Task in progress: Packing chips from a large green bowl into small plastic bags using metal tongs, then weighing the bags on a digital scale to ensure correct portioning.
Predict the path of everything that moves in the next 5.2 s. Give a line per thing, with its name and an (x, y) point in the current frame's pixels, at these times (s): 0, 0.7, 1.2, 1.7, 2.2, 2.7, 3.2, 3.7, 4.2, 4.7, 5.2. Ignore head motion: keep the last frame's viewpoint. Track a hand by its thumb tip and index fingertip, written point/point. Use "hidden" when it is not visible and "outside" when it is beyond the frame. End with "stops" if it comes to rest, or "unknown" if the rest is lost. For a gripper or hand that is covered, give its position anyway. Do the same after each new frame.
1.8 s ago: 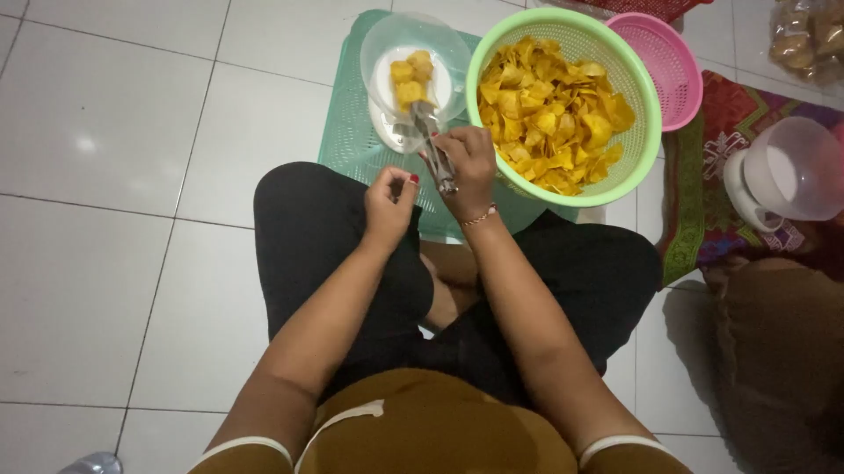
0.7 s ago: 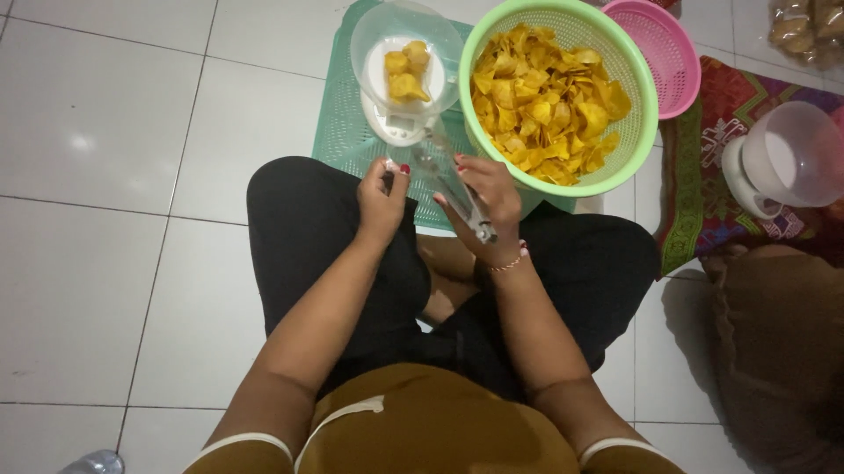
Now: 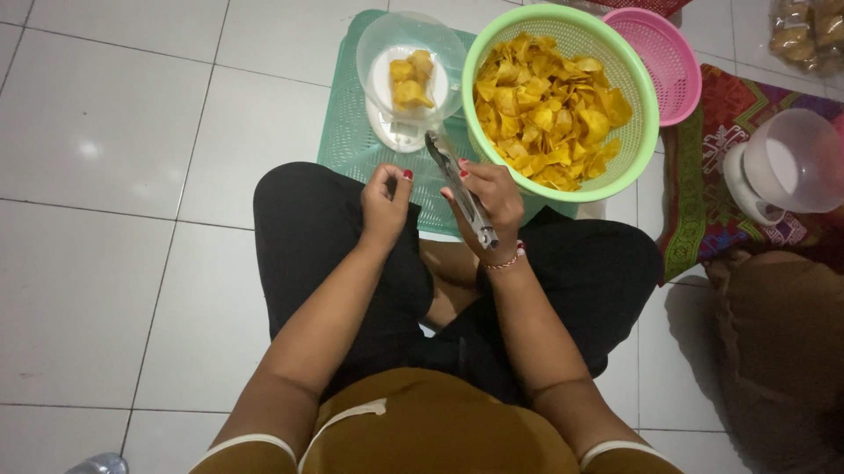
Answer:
metal tongs: (462, 188) (461, 190) (476, 196) (587, 141) (567, 137) (572, 137) (564, 136) (591, 137) (584, 138) (577, 140) (584, 141)
right hand: (440, 185)/(459, 181) (441, 186)/(458, 183) (447, 190)/(467, 183) (560, 130)/(595, 129) (543, 137)/(574, 136) (553, 137)/(578, 135) (540, 138)/(569, 137) (573, 130)/(588, 130) (559, 132)/(591, 128) (554, 138)/(581, 136) (560, 133)/(586, 133)

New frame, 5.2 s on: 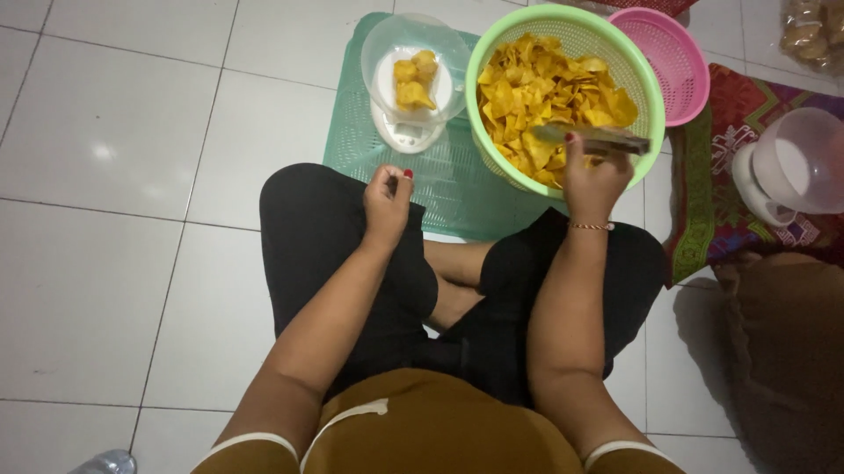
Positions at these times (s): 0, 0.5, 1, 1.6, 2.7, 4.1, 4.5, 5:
metal tongs: (592, 138) (561, 140) (545, 136) (592, 132) (599, 137) (589, 144) (599, 142) (592, 141)
right hand: (567, 130)/(594, 131) (540, 147)/(571, 126) (517, 148)/(557, 112) (570, 133)/(593, 123) (578, 136)/(597, 130) (562, 136)/(588, 130) stops

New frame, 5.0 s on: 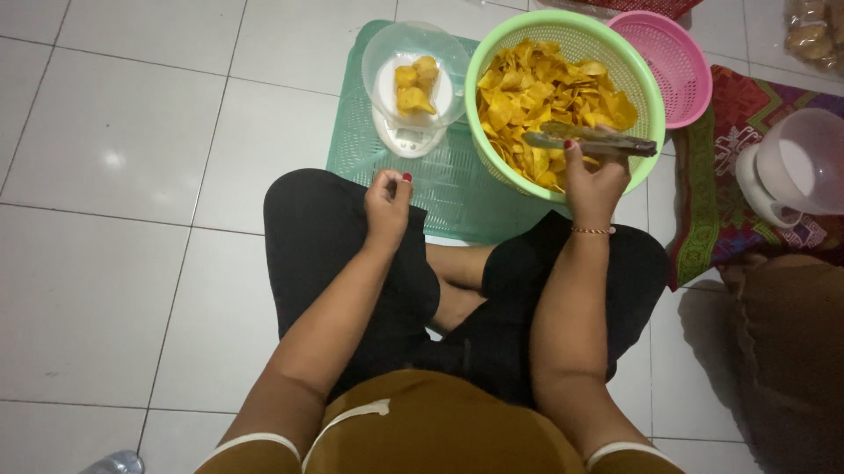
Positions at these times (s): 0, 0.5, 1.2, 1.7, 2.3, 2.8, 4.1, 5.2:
metal tongs: (591, 141) (592, 143) (585, 140) (585, 142) (596, 142) (613, 141) (521, 189) (437, 177)
yellow chip: hidden hidden hidden hidden hidden hidden (425, 160) (422, 115)
right hand: (566, 140)/(590, 130) (564, 139)/(585, 130) (560, 141)/(588, 130) (559, 141)/(592, 130) (562, 130)/(588, 125) (590, 137)/(617, 127) (495, 199)/(514, 182) (425, 173)/(432, 167)

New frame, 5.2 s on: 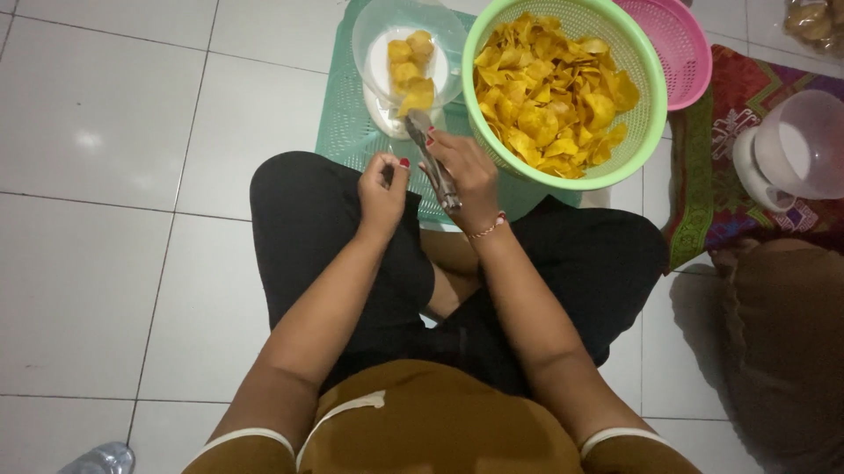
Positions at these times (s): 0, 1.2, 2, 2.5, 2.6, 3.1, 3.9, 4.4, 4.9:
metal tongs: (433, 161) (451, 165) (513, 52) (727, 30) (838, 6) outside (722, 128) (585, 243) (601, 225)
small plastic bag of chips: (410, 72) (406, 74) (436, 21) outside outside outside hidden hidden hidden
left hand: (403, 165)/(401, 171) (395, 156)/(395, 166) (394, 165)/(397, 162) (389, 166)/(395, 160) (391, 163)/(399, 163) (390, 161)/(396, 157) (404, 159)/(410, 164) (410, 151)/(415, 158) (413, 156)/(418, 168)
right hand: (420, 157)/(428, 151) (436, 163)/(445, 152) (481, 47)/(501, 35) outside outside outside (719, 120)/(726, 108) (604, 207)/(612, 210) (594, 222)/(599, 223)

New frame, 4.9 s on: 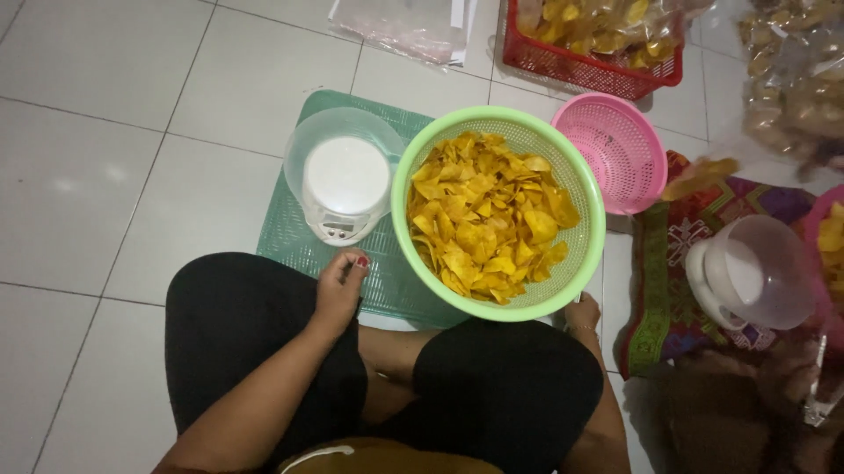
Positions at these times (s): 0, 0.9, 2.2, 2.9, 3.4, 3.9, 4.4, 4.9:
metal tongs: (575, 300) (625, 306) (603, 279) (669, 325) (397, 418) (448, 284) (430, 290) (405, 306)
empty clear plastic bag: hidden hidden (625, 399) (424, 361) (364, 438) (362, 298) (360, 287) (347, 288)
left hand: (361, 258)/(366, 269) (524, 370)/(531, 345) (627, 364)/(628, 360) (394, 362)/(409, 357) (352, 426)/(362, 423) (332, 361)/(344, 354) (352, 326)/(321, 280) (354, 319)/(347, 295)
right hand: (568, 297)/(574, 296) (613, 295)/(614, 277) (588, 270)/(592, 270) (643, 307)/(652, 293) (392, 444)/(376, 389) (421, 301)/(425, 293) (397, 297)/(402, 288) (371, 322)/(379, 302)

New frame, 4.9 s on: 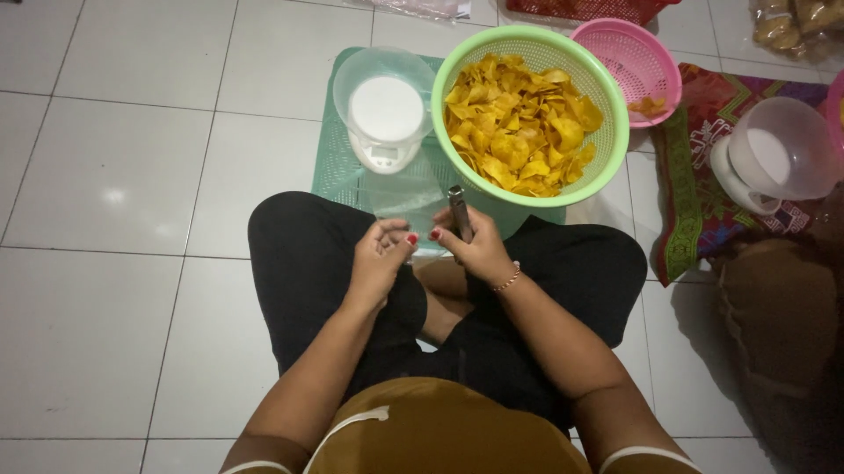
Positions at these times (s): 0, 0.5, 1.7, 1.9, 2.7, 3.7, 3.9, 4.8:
metal tongs: (460, 217) (455, 218) (427, 253) (428, 259) (420, 244) (431, 244) (450, 234) (447, 273)
empty clear plastic bag: (406, 211) (401, 212) (413, 224) (418, 230) (417, 261) (343, 240) (344, 251) (344, 231)
left hand: (414, 239)/(405, 223) (419, 247)/(411, 229) (413, 254)/(407, 265) (414, 263)/(411, 265) (429, 278)/(422, 259) (392, 259)/(351, 208) (395, 264)/(352, 229) (362, 239)/(351, 203)
right hand: (432, 234)/(437, 219) (432, 241)/(434, 228) (416, 263)/(416, 243) (425, 265)/(418, 249) (427, 249)/(420, 229) (421, 255)/(434, 246) (427, 255)/(438, 239) (439, 268)/(400, 246)

